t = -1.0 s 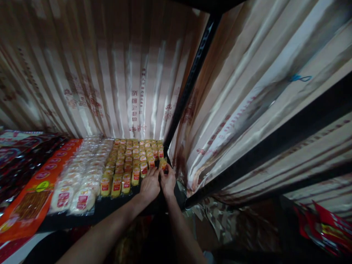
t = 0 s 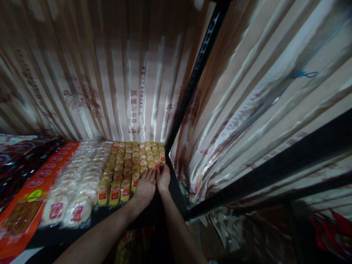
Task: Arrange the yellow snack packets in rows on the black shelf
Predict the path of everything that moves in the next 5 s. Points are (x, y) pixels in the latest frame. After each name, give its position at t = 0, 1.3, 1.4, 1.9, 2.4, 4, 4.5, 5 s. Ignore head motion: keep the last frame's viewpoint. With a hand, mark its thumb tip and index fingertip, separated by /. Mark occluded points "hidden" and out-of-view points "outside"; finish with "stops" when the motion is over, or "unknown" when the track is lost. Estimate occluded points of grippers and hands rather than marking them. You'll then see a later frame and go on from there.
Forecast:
left hand: (153, 183)/(156, 177) (124, 193)/(132, 186) (129, 182)/(135, 176) (146, 152)/(148, 148) (149, 152)/(151, 154) (98, 261)/(102, 256) outside (93, 262)/(96, 262)
right hand: (159, 168)/(159, 165) (146, 178)/(158, 167) (146, 171)/(158, 162) (149, 168)/(158, 160) (149, 167)/(158, 160) unknown

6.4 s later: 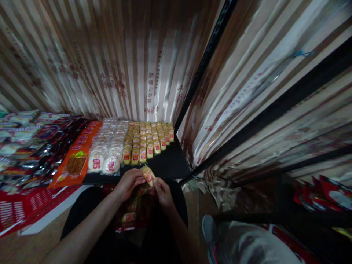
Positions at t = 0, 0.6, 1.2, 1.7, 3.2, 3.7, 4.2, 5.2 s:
yellow snack packet: (149, 175) (163, 167) (173, 152) (170, 141) stops
left hand: (144, 173)/(143, 173) (161, 161)/(160, 164) (171, 154)/(173, 150) (171, 150)/(175, 145) unknown
right hand: (154, 180)/(150, 184) (162, 170)/(166, 163) (173, 155)/(176, 151) (172, 147)/(174, 142) (131, 210)/(127, 209) (131, 210)/(128, 209) (132, 207)/(129, 209) (160, 175)/(162, 171)

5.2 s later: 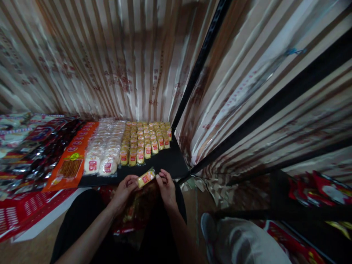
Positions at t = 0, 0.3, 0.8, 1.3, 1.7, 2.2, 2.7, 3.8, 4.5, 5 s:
yellow snack packet: (146, 178) (159, 171) (172, 154) (176, 138) (174, 138) stops
left hand: (141, 182)/(138, 179) (157, 178)/(152, 175) (169, 156)/(170, 153) (173, 148)/(174, 141) (170, 147)/(172, 142) (172, 147)/(173, 142) (170, 150)/(173, 144) unknown
right hand: (158, 176)/(160, 171) (161, 175)/(164, 168) (174, 157)/(176, 153) (179, 143)/(180, 136) (176, 141)/(177, 136) (173, 141)/(173, 140) (173, 143)/(174, 139) (129, 196)/(126, 192) (126, 198)/(123, 200) (134, 192)/(132, 188)

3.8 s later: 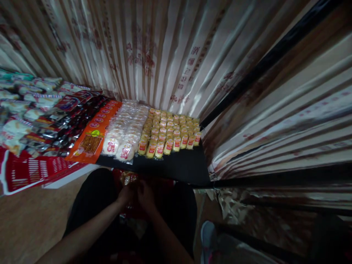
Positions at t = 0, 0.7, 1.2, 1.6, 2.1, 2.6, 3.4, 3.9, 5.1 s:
yellow snack packet: hidden hidden (127, 184) (137, 189) (148, 179) (171, 160) (192, 136) (209, 122) hidden

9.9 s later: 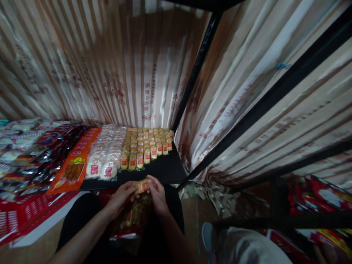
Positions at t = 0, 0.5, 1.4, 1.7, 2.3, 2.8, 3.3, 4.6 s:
yellow snack packet: (143, 186) (152, 169) (165, 140) (174, 135) stops
left hand: (140, 186)/(140, 184) (153, 164)/(149, 163) (165, 135)/(165, 133) (176, 132)/(176, 127) (175, 136)/(177, 136) (175, 135)/(176, 133) (174, 160)/(179, 158) unknown
right hand: (149, 180)/(147, 176) (163, 167)/(160, 163) (163, 147)/(170, 143) stops

